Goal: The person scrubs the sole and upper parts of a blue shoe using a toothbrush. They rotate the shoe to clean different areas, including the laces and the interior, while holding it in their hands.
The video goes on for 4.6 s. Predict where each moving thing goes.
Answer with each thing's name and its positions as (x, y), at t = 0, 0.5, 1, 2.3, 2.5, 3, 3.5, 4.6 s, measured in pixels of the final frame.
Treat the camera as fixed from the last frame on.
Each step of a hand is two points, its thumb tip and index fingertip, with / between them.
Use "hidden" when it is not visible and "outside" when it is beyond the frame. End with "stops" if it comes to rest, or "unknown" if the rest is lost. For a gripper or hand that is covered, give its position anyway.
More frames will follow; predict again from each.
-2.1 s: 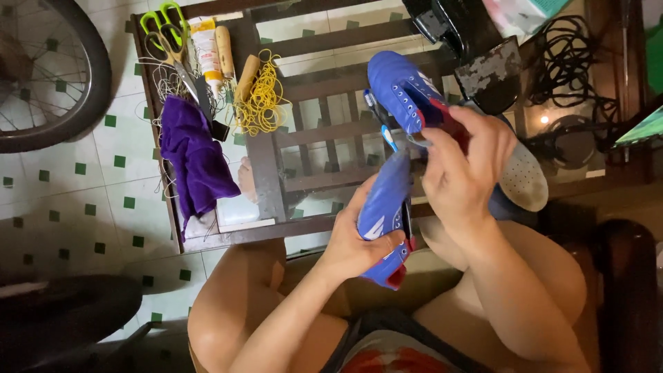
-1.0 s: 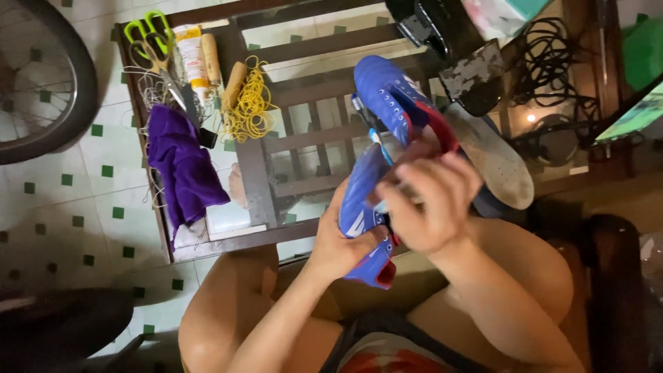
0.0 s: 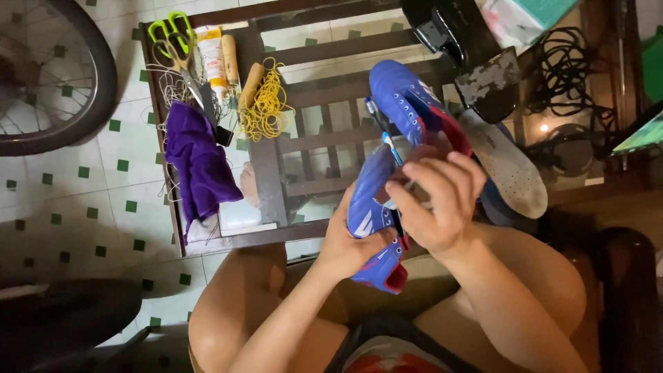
small brown sandpaper piece: (406, 174) (418, 154) (404, 182) (427, 184) (421, 191) (427, 181) (420, 205) (423, 202)
left hand: (393, 232)/(375, 181) (394, 233)/(372, 178) (392, 230)/(371, 177) (365, 193)/(369, 175) (365, 195)/(371, 177) (364, 194)/(374, 179) (362, 192)/(372, 176) (358, 191)/(369, 175)
right hand: (394, 173)/(396, 177) (411, 154)/(414, 158) (388, 185)/(397, 185) (409, 192)/(418, 183) (404, 189)/(422, 175) (406, 181)/(431, 160) (397, 222)/(410, 215) (411, 213)/(420, 206)

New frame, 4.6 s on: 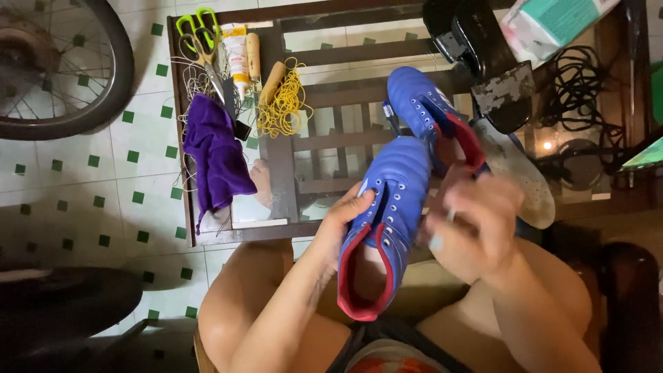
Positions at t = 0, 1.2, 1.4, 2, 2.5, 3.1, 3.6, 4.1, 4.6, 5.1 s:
blue soccer shoe with red lining: (383, 223) (386, 221) (399, 211) (396, 204) (401, 205) (401, 206) (404, 206) (408, 206) (406, 202) (405, 199)
small brown sandpaper piece: (439, 205) (417, 184) (428, 176) (419, 232) (441, 198) (438, 217) (444, 202) (459, 189) (437, 216) (466, 176)
left hand: (375, 191)/(385, 177) (371, 190)/(375, 195) (382, 208)/(384, 175) (380, 206)/(386, 185) (380, 203)/(379, 214) (374, 199)/(389, 181) (378, 206)/(385, 180) (386, 216)/(383, 177) (387, 221)/(377, 174) (383, 214)/(375, 173)
right hand: (426, 215)/(437, 209) (423, 187)/(418, 181) (438, 180)/(429, 174) (421, 215)/(419, 222) (439, 192)/(446, 186) (435, 204)/(435, 210) (442, 186)/(450, 183) (448, 184)/(448, 187) (436, 212)/(437, 205) (467, 171)/(454, 178)

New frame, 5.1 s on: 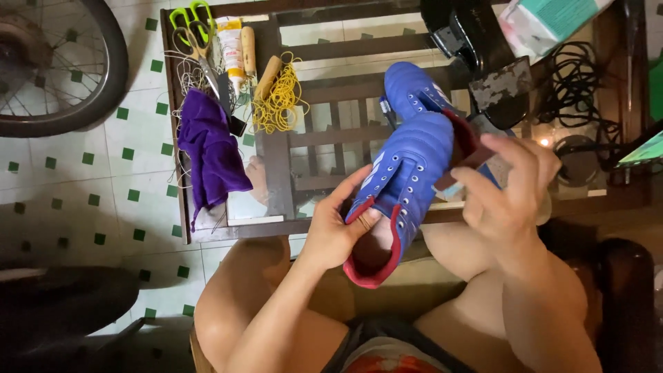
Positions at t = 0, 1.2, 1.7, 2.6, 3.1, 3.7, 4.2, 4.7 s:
blue soccer shoe with red lining: (401, 195) (393, 209) (391, 206) (379, 196) (360, 186) (367, 186) (372, 185) (377, 185)
small brown sandpaper piece: (462, 171) (448, 202) (421, 241) (425, 212) (420, 223) (420, 200) (414, 225) (420, 210)
left hand: (379, 211)/(371, 169) (375, 204)/(388, 198) (376, 185)/(386, 196) (365, 187)/(363, 180) (351, 189)/(338, 175) (358, 199)/(348, 170) (363, 202)/(350, 166) (367, 205)/(355, 165)
right hand: (463, 167)/(450, 174) (450, 195)/(465, 186) (421, 227)/(429, 217) (402, 252)/(402, 257) (404, 226)/(406, 237) (412, 205)/(420, 199) (401, 225)/(403, 232) (414, 204)/(416, 205)

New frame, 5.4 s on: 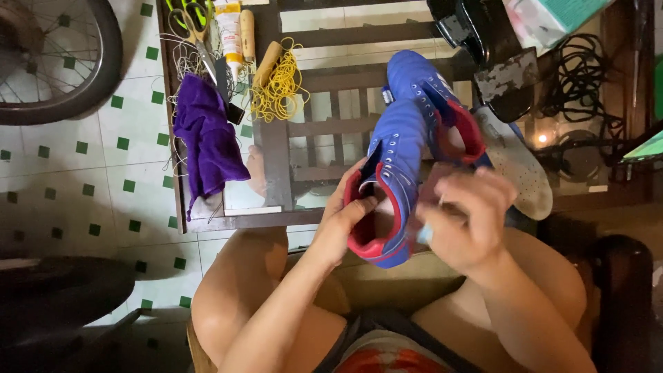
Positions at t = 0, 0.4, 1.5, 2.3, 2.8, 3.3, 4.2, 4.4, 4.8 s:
blue soccer shoe with red lining: (388, 184) (393, 190) (393, 207) (395, 216) (395, 216) (396, 175) (377, 200) (383, 204) (385, 205)
small brown sandpaper piece: (428, 205) (437, 189) (448, 194) (442, 215) (432, 214) (463, 183) (413, 225) (435, 183) (437, 196)
left hand: (375, 202)/(371, 160) (376, 203)/(376, 161) (376, 201)/(379, 199) (376, 210)/(381, 211) (379, 213)/(385, 211) (384, 223)/(374, 154) (373, 193)/(370, 167) (377, 194)/(374, 172) (385, 199)/(377, 176)
right hand: (424, 205)/(420, 206) (435, 193)/(439, 187) (426, 204)/(444, 197) (425, 217)/(438, 216) (423, 211)/(440, 206) (466, 184)/(463, 175) (423, 206)/(416, 215) (445, 181)/(435, 186) (429, 189)/(434, 197)

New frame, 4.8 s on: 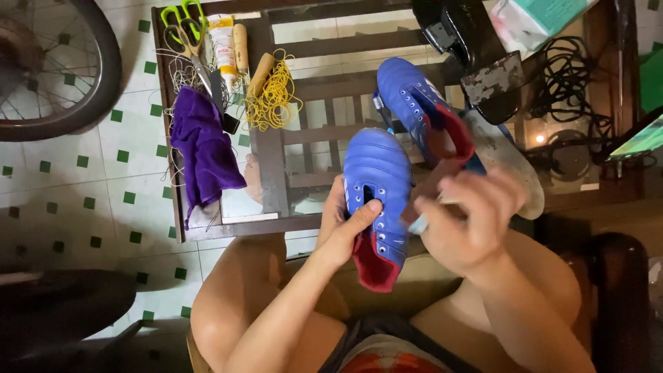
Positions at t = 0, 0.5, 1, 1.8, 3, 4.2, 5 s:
blue soccer shoe with red lining: (377, 207) (377, 208) (386, 217) (391, 230) (387, 228) stops
small brown sandpaper piece: (427, 197) (423, 183) (423, 178) (435, 152) (430, 173) (407, 196) (431, 163)
left hand: (377, 201)/(369, 180) (385, 202)/(369, 186) (394, 218)/(369, 196) (396, 258)/(387, 178) (406, 250)/(389, 177) stops
right hand: (419, 190)/(423, 198) (431, 173)/(424, 178) (439, 175)/(425, 172) (442, 165)/(439, 159) (411, 177)/(434, 165) (391, 204)/(410, 190) (420, 165)/(434, 163)

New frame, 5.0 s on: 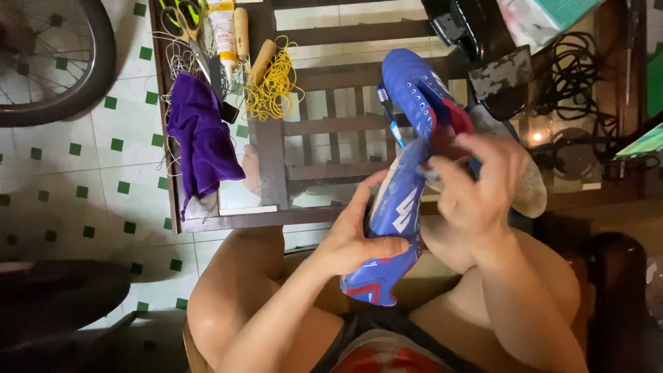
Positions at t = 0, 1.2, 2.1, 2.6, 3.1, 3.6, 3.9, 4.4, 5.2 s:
blue soccer shoe with red lining: (390, 224) (388, 217) (392, 222) (397, 224) (398, 226) (403, 224) (406, 224) (405, 227) (389, 226)
small brown sandpaper piece: (438, 160) (427, 191) (443, 155) (443, 183) (449, 155) (458, 165) (465, 147) (452, 150) (442, 172)
left hand: (412, 251)/(396, 173) (405, 249)/(384, 171) (407, 257)/(388, 176) (412, 260)/(398, 178) (410, 264)/(400, 181) (411, 264)/(401, 178) (410, 267)/(403, 180) (410, 271)/(404, 186) (405, 242)/(401, 176)
right hand: (427, 160)/(442, 159) (403, 188)/(425, 178) (440, 162)/(445, 156) (435, 175)/(433, 180) (450, 152)/(450, 156) (467, 162)/(458, 161) (478, 148)/(469, 150) (457, 156)/(456, 156) (455, 165)/(443, 167)

